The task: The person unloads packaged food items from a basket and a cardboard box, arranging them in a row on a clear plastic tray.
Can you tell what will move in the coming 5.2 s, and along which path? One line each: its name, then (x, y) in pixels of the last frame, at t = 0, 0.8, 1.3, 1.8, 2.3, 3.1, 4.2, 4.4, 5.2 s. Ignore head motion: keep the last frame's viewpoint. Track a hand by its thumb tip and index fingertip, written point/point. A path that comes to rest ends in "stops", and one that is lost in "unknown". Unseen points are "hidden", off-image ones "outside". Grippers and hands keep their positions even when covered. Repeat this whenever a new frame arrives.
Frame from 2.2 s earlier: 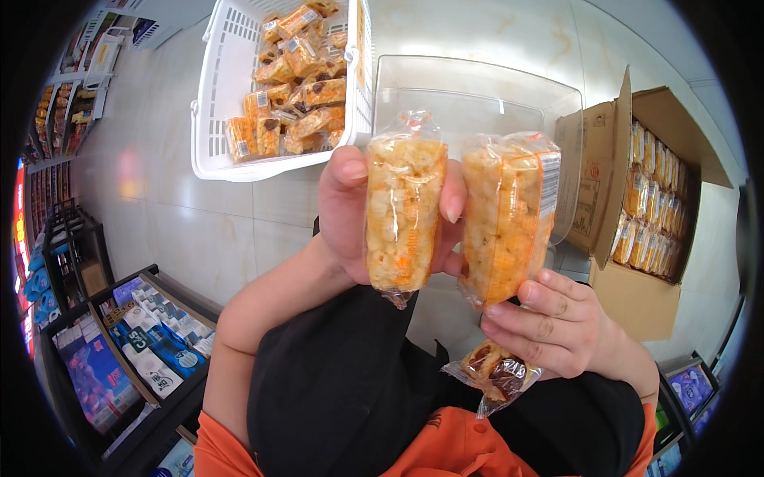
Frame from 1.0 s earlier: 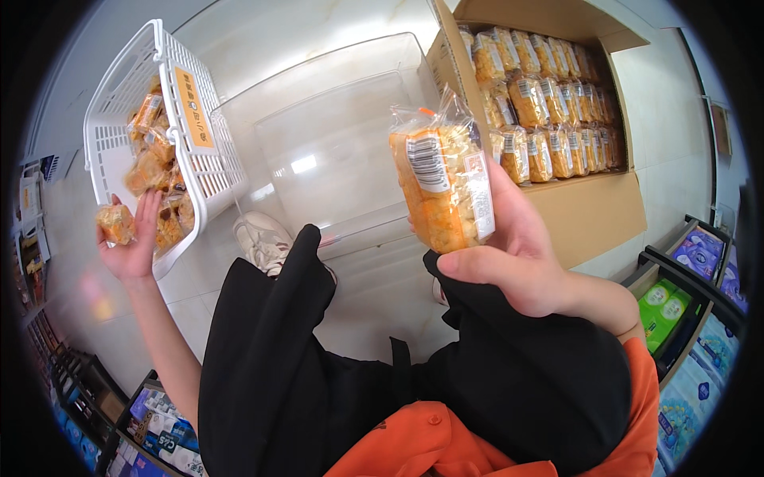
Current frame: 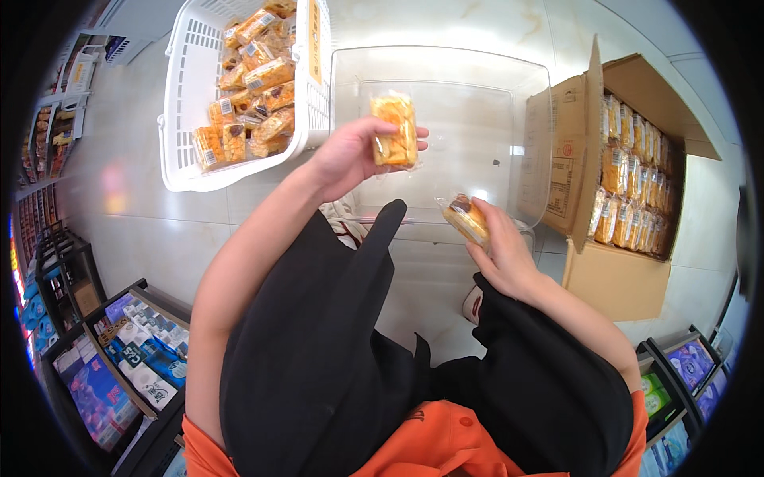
wrapped yellow pastry: (394, 131) (413, 108) (373, 96) (369, 97) (361, 94) (349, 97) stops
wrapped pastry with dark topping: (468, 222) (536, 168) (425, 47) (419, 111) (387, 96) (368, 92) stops
pair of wrapped pastries: hidden hidden hidden hidden hidden hidden (603, 164) (606, 167) (645, 176)
left hand: (396, 121)/(412, 117) (404, 127)/(398, 100) (381, 112)/(367, 80) (382, 122)/(381, 112) (371, 120)/(376, 102) (363, 132)/(391, 107) (371, 117)/(389, 100) (376, 115)/(385, 99) (390, 124)/(398, 105)
right hand: (476, 245)/(478, 202) (529, 190)/(540, 159) (421, 69)/(439, 45) (408, 114)/(431, 114) (385, 112)/(404, 94) (455, 127)/(457, 103) (578, 167)/(603, 167) (580, 162)/(618, 168) (626, 166)/(630, 166)

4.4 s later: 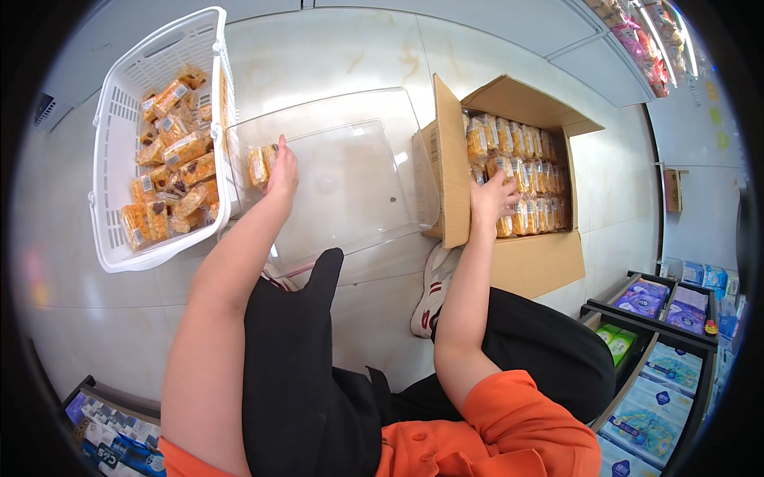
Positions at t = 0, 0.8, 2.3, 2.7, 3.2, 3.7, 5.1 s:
pair of wrapped pastries: (492, 175) (532, 171) (306, 156) (305, 157) (299, 153) stops
left hand: (279, 179)/(286, 162) (293, 186)/(298, 166) (285, 203)/(289, 182) (284, 208)/(279, 189) (279, 209)/(277, 184) (295, 203)/(302, 184) (293, 197)/(316, 160)
right hand: (468, 179)/(503, 172) (512, 168)/(516, 167) (304, 185)/(307, 153) (301, 181)/(306, 151) (295, 179)/(307, 142) (312, 176)/(321, 144) (530, 166)/(542, 163)

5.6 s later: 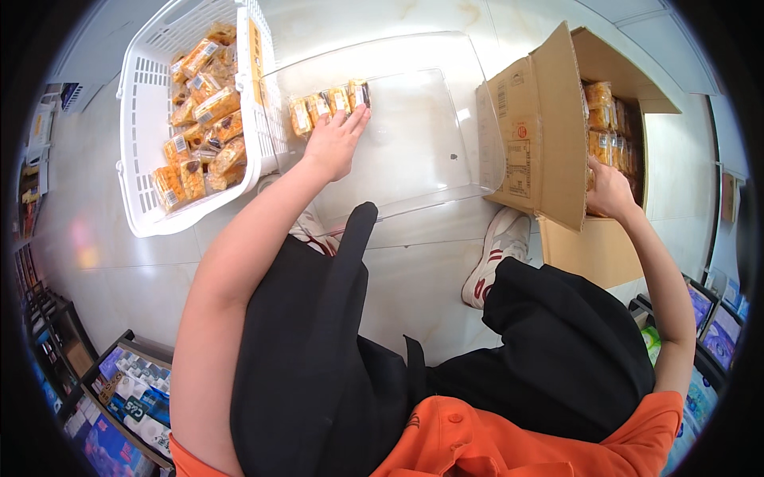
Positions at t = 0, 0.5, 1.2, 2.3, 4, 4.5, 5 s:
pair of wrapped pastries: (592, 178) (608, 160) (409, 107) (390, 86) stops
left hand: (341, 149)/(365, 111) (342, 147)/(367, 111) (347, 151)/(370, 110) (358, 145)/(384, 117) (368, 144)/(373, 125) (367, 145)/(372, 126) (365, 146)/(368, 129)
right hand: (576, 194)/(586, 171) (596, 175)/(607, 161) (403, 111)/(414, 76) (387, 90)/(392, 66) (604, 95)/(615, 93) (593, 113)/(603, 112) (574, 103)/(600, 95)

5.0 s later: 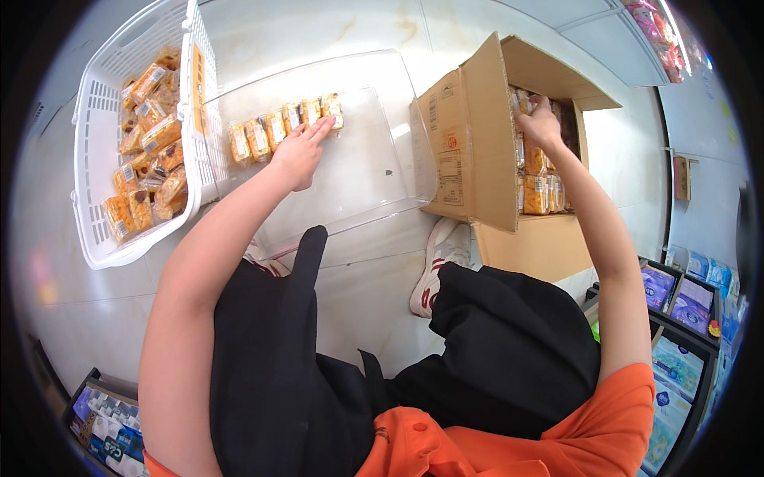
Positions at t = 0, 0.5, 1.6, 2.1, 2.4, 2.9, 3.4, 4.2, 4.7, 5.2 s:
pair of wrapped pastries: (526, 110) (535, 104) (366, 102) (365, 105) (362, 102) (361, 102) (367, 104) (367, 104) (365, 102) (360, 97)
left hand: (304, 168)/(307, 151) (307, 168)/(321, 146) (312, 178)/(323, 147) (315, 173)/(340, 137) (325, 163)/(356, 130) (330, 163)/(354, 131) (319, 159)/(345, 128) (323, 164)/(358, 141) (355, 150)/(378, 133) (362, 126)/(385, 113)
right hand: (510, 111)/(537, 100) (515, 113)/(545, 101) (361, 112)/(378, 98) (368, 114)/(385, 98) (366, 123)/(381, 98) (374, 127)/(374, 107) (470, 55)/(486, 66) (530, 159)/(559, 151) (544, 152)/(567, 143) outside

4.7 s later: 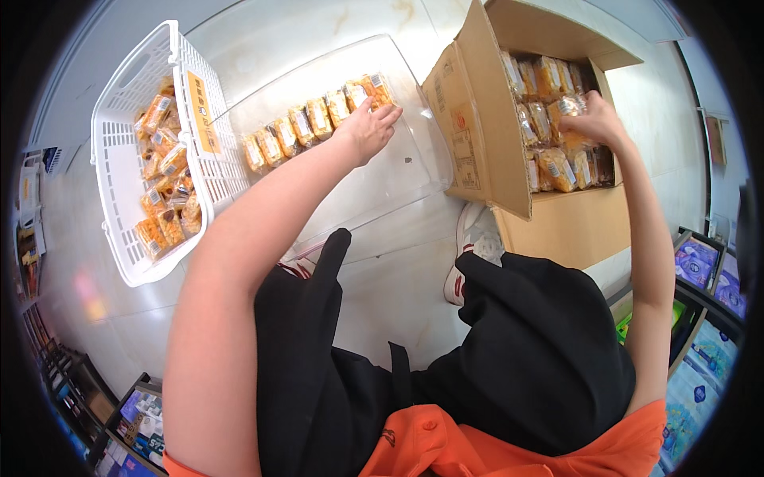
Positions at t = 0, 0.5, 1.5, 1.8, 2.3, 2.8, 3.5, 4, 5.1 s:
pair of wrapped pastries: (572, 119) hidden hidden (367, 67) (387, 135) (396, 133) stops
left hand: (368, 142)/(389, 122) (373, 117)/(395, 100) (369, 115)/(387, 101) (350, 128)/(377, 103) (355, 119)/(377, 97) (373, 129)/(385, 99) (402, 142)/(393, 147) (396, 143)/(383, 136) (390, 128)/(374, 112)
right hand: (566, 121)/(591, 108) outside outside (353, 76)/(377, 68) (380, 146)/(386, 123) (384, 131)/(391, 103) outside (555, 99)/(572, 90) (539, 84)/(562, 70)

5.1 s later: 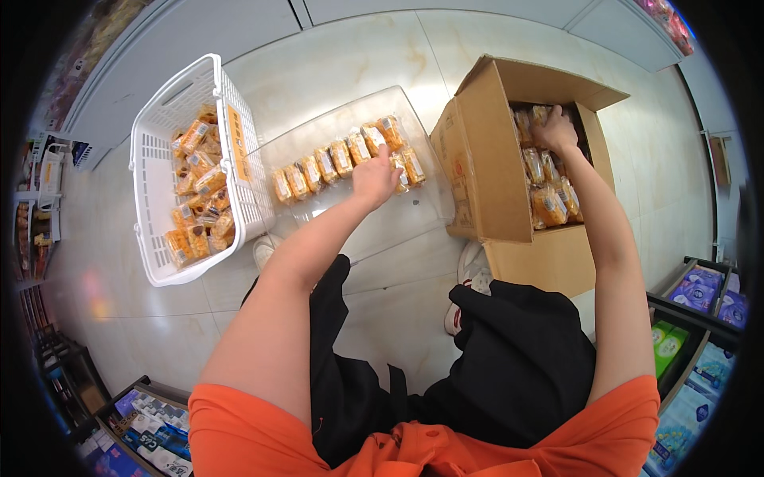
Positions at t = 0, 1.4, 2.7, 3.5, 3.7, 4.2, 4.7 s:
pair of wrapped pastries: (544, 119) (543, 121) (552, 125) (548, 125) (545, 124) (559, 131) (371, 179)
left hand: (399, 171)/(386, 156) (382, 156)/(391, 142) (408, 148)/(412, 142) (389, 153)/(402, 135) (377, 169)/(404, 137) (361, 186)/(385, 167) (355, 219)/(360, 217)
right hand: (533, 127)/(556, 111) (535, 128)/(554, 119) (541, 127)/(558, 117) (535, 131)/(557, 122) (533, 132)/(556, 121) (552, 128)/(562, 121) (372, 191)/(387, 160)

